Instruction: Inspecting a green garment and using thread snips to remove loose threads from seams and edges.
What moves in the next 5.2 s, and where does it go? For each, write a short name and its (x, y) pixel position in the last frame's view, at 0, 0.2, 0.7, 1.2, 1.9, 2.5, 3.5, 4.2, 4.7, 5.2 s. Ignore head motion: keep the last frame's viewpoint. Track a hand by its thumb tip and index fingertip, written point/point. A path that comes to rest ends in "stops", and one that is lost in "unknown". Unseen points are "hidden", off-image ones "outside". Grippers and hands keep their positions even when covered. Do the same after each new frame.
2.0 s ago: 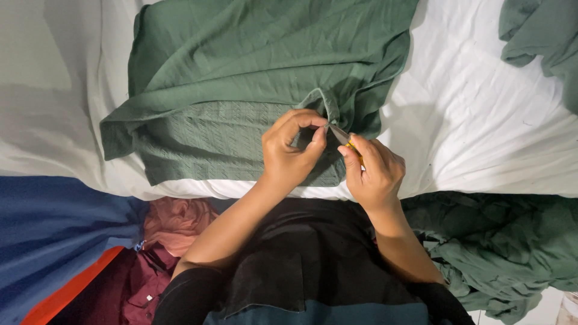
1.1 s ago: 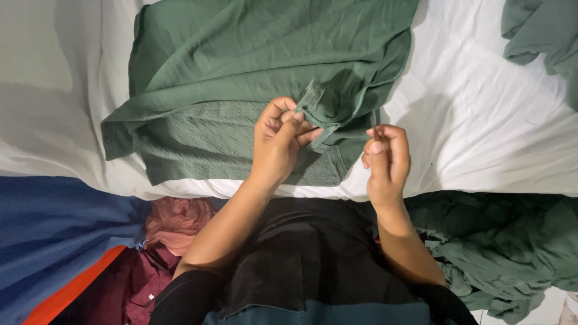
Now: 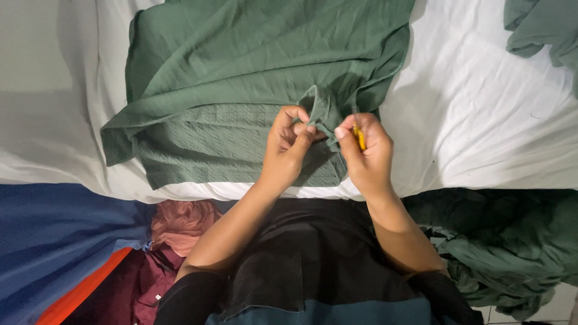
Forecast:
yellow thread snips: (359, 135) (363, 136) (359, 139) (362, 135) (374, 125) (357, 145) (349, 144) (352, 147) (348, 144) (357, 146)
left hand: (313, 127)/(308, 120) (314, 123)/(308, 116) (321, 121)/(314, 114) (324, 122)/(312, 106) (323, 121)/(314, 102) (317, 118)/(307, 103) (319, 123)/(310, 111) stops
right hand: (340, 127)/(341, 128) (347, 126)/(347, 129) (343, 125)/(344, 129) (344, 122)/(345, 126) (356, 116)/(351, 123) (345, 145)/(351, 125) (340, 147)/(346, 131) (342, 151)/(349, 134) (340, 149)/(346, 133) (345, 149)/(350, 133)

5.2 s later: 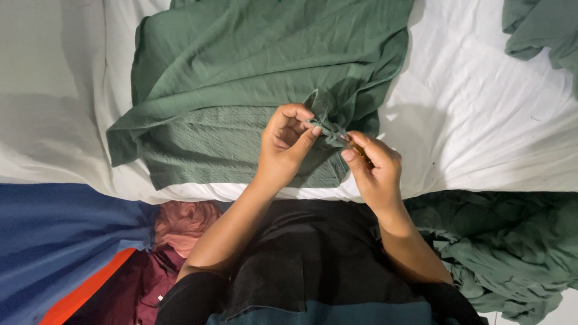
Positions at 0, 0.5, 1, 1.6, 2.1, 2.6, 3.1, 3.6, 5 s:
yellow thread snips: (355, 147) (345, 145) (343, 144) (352, 144) (357, 144) (368, 137) (347, 127) (382, 121) (348, 135)
left hand: (318, 128)/(310, 114) (319, 130)/(311, 117) (319, 130)/(312, 120) (313, 132)/(316, 123) (324, 145)/(326, 123) (270, 109)/(252, 69) (286, 120)/(289, 97) (288, 111)/(296, 102) (288, 128)/(290, 89)
right hand: (343, 150)/(349, 134) (335, 150)/(345, 134) (336, 146)/(343, 134) (339, 143)/(342, 142) (348, 139)/(348, 138) (350, 136)/(352, 136) (322, 126)/(328, 115) (365, 116)/(362, 114) (322, 129)/(333, 119)

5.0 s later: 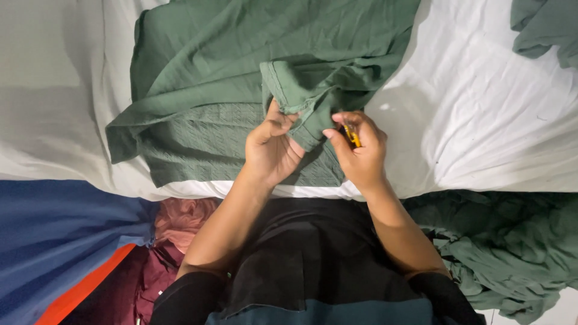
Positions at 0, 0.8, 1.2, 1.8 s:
yellow thread snips: (351, 134) (393, 129) (359, 130) (341, 138)
left hand: (290, 126)/(293, 86) (298, 127)/(287, 98) (286, 110)/(280, 105) (299, 116)/(292, 98)
right hand: (326, 128)/(337, 117) (375, 120)/(367, 133) (349, 134)/(342, 127) (342, 145)/(332, 135)

